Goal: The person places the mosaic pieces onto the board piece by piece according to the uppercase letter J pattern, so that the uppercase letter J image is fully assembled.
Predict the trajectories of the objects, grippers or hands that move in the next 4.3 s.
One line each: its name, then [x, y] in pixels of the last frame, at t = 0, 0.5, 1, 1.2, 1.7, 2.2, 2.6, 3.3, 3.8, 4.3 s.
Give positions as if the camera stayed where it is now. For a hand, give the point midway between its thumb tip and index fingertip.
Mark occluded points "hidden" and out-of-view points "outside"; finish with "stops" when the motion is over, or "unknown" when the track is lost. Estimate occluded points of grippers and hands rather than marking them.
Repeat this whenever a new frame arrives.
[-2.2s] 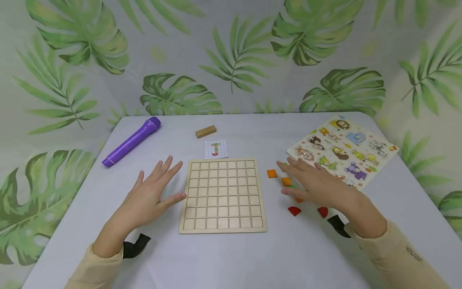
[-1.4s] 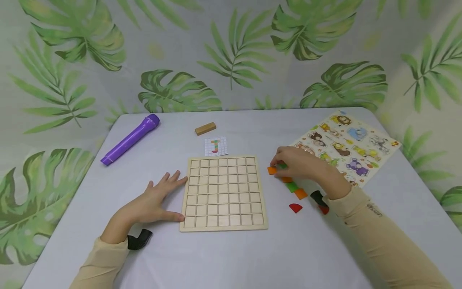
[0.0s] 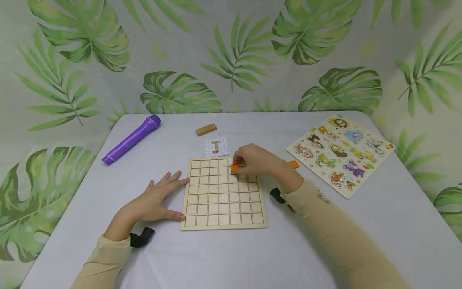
orange square tile: [235, 169] [218, 171] [215, 171] stops
right hand: [238, 169] [221, 172] [218, 172] [218, 172] [217, 171] [238, 164] [268, 162] [288, 178] stops

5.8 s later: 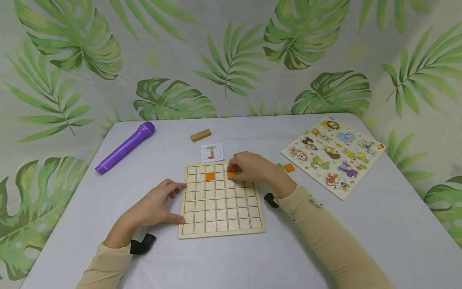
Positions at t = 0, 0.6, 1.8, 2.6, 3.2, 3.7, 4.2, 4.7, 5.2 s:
green square tile: [280, 166] [280, 166] [280, 166] [280, 166] [279, 168] [279, 168] [279, 168] [277, 168] [263, 168]
right hand: [234, 176] [231, 176] [235, 174] [272, 164] [281, 167] [281, 167] [282, 167] [282, 168] [268, 168]

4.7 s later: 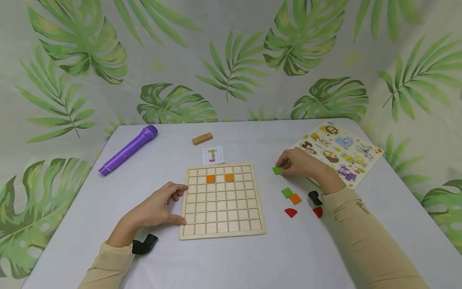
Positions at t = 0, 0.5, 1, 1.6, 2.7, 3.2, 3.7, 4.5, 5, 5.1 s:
green square tile: [277, 170] [264, 170] [243, 173] [225, 177] [220, 178] stops
right hand: [281, 171] [268, 170] [246, 174] [229, 177] [225, 179] [224, 180] [232, 176] [279, 183] [291, 194] [291, 195]

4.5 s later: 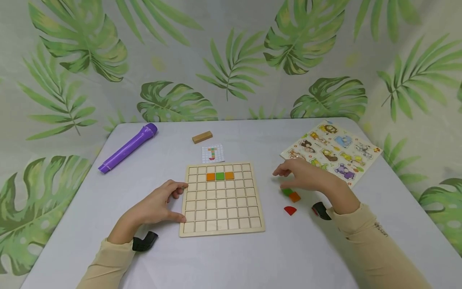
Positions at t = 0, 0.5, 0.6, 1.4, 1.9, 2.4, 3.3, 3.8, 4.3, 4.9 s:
orange square tile: [295, 197] [295, 197] [293, 195] [297, 195] [294, 191] [278, 184] [237, 182] [225, 184] [221, 184] [220, 185]
right hand: [279, 182] [291, 192] [290, 193] [296, 196] [295, 194] [280, 185] [240, 183] [228, 186] [224, 185] [223, 185]

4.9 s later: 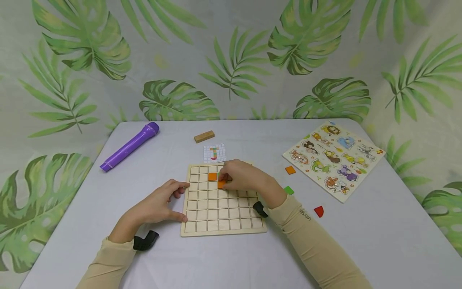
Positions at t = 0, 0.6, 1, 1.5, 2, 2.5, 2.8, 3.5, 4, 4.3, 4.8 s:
green square tile: [289, 190] [289, 190] [289, 190] [289, 190] [289, 190] [289, 190] [289, 191] [285, 189] [271, 186] [258, 187] [236, 189]
right hand: [225, 185] [225, 184] [236, 178] [256, 171] [281, 167] [292, 185] [292, 193] [289, 192] [276, 188] [262, 188] [240, 190]

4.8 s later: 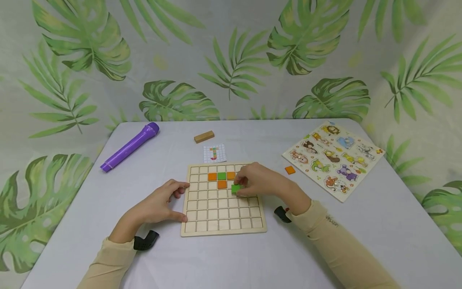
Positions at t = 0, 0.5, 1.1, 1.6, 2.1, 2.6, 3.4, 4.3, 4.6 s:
green square tile: [236, 189] [225, 193] stops
right hand: [240, 190] [229, 193] [226, 195] [227, 194] [240, 185] [269, 168] [291, 168] stops

